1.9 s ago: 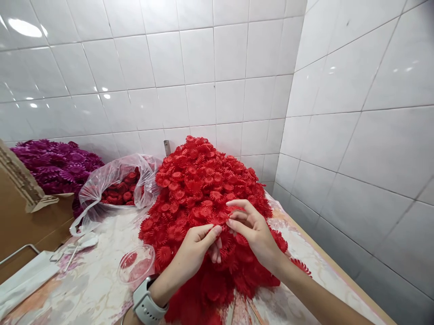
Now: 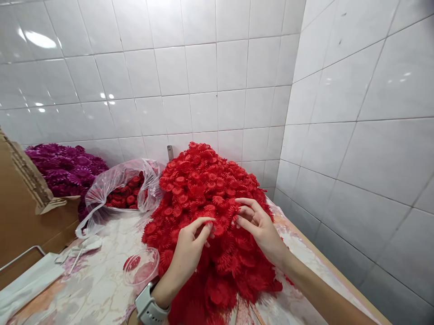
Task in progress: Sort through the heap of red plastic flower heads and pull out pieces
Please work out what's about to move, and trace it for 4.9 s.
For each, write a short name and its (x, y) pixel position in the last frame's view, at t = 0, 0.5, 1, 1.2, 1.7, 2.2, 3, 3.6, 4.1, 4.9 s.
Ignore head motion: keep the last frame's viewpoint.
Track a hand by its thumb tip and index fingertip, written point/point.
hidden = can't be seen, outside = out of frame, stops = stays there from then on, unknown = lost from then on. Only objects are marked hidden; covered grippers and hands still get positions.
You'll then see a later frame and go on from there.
red plastic flower head: (235, 219) (226, 228) (222, 233) (220, 236) (263, 193) (237, 212) (228, 224) hidden hidden hidden
left hand: (212, 224)/(216, 222) (225, 237)/(224, 227) (226, 240)/(212, 244) (230, 245)/(211, 248) (196, 204)/(193, 206) (228, 212)/(229, 206) (234, 228)/(228, 236) (204, 192)/(204, 183) (232, 237)/(251, 228) (224, 247)/(228, 234)
right hand: (236, 216)/(236, 203) (226, 232)/(225, 214) (226, 239)/(225, 219) (223, 241)/(221, 224) (263, 195)/(274, 190) (237, 214)/(242, 203) (231, 227)/(229, 213) (250, 193)/(253, 186) (199, 208)/(183, 199) (351, 280)/(309, 248)

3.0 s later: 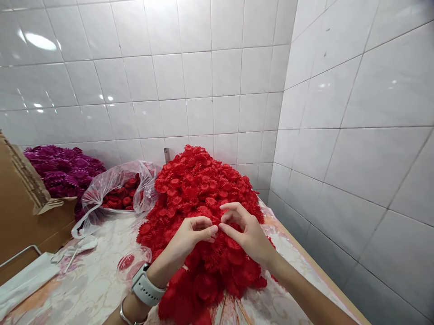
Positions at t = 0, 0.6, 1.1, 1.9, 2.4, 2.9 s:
left hand: (221, 227)/(217, 235) (197, 194)/(197, 185) (220, 236)/(239, 228) (212, 245)/(216, 233) (123, 307)/(120, 284) (125, 312)/(125, 287)
right hand: (219, 226)/(218, 214) (238, 195)/(241, 188) (186, 209)/(173, 200) (310, 269)/(281, 244) (287, 305)/(285, 283) (294, 298)/(291, 283)

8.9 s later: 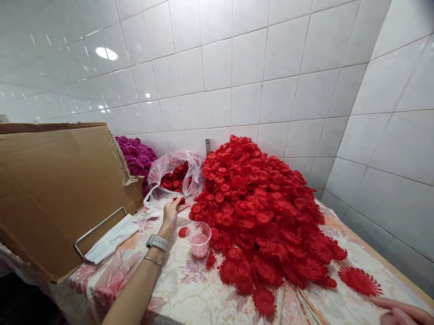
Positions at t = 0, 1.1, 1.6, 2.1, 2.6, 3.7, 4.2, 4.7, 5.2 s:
small stack of red plastic flower heads: (180, 200) (168, 207) (175, 202) (170, 207) hidden hidden hidden hidden hidden
left hand: (181, 197)/(181, 200) (163, 195)/(170, 207) (169, 196)/(178, 196) (175, 198)/(176, 197) (182, 201)/(185, 207) stops

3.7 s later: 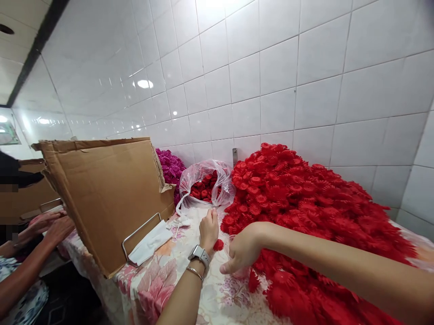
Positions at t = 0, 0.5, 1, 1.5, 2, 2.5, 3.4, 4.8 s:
left hand: (213, 210)/(218, 217) (212, 211)/(217, 217) (214, 211)/(218, 218) (214, 211)/(219, 217) (215, 211)/(219, 219) (216, 211)/(220, 218) (216, 210)/(220, 218) (191, 204)/(197, 203)
right hand: (220, 274)/(243, 275) (217, 277)/(249, 275) (240, 249)/(247, 260) (247, 253)/(245, 267) (248, 258)/(250, 270) (243, 248)/(244, 256) (247, 260)/(244, 268) (245, 246)/(231, 256)

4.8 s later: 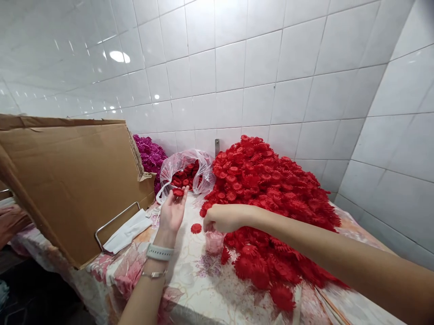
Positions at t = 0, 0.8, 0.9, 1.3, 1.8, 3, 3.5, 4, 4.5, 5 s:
small stack of red plastic flower heads: (178, 192) (248, 261) (245, 259) (257, 260) (256, 259) (271, 268) (324, 260) (306, 268) (284, 212) (286, 220)
left hand: (171, 193)/(177, 191) (237, 260)/(237, 246) (235, 259)/(238, 248) (248, 257)/(253, 249) (246, 255)/(250, 246) (262, 265)/(266, 259) (286, 264)/(277, 260) (297, 280)/(298, 271) (282, 215)/(283, 208) (286, 226)/(289, 222)
right hand: (220, 227)/(208, 237) (257, 254)/(240, 260) (266, 265)/(244, 266) (277, 268)/(252, 259) (287, 272)/(258, 257) (317, 299)/(279, 269) (323, 266)/(322, 262) (319, 269)/(297, 262) (291, 211)/(276, 205) (290, 219)/(277, 215)

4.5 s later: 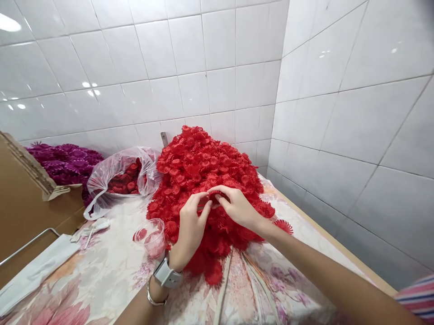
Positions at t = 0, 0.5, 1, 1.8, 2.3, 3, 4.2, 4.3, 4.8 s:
small stack of red plastic flower heads: (212, 198) (215, 205) (218, 204) (219, 202) (217, 206) (212, 207) (220, 200) stops
left hand: (210, 201)/(212, 194) (215, 210)/(217, 206) (216, 212)/(216, 200) (221, 214)/(216, 198) (219, 213)/(217, 205) (213, 210)/(215, 211) (225, 205)/(219, 214) (225, 206)/(219, 214) (214, 207)/(219, 212)
right hand: (217, 195)/(206, 193) (218, 203)/(208, 202) (218, 205)/(215, 211) (221, 203)/(215, 207) (213, 208)/(210, 200) (213, 209)/(203, 198) (224, 199)/(215, 196) stops

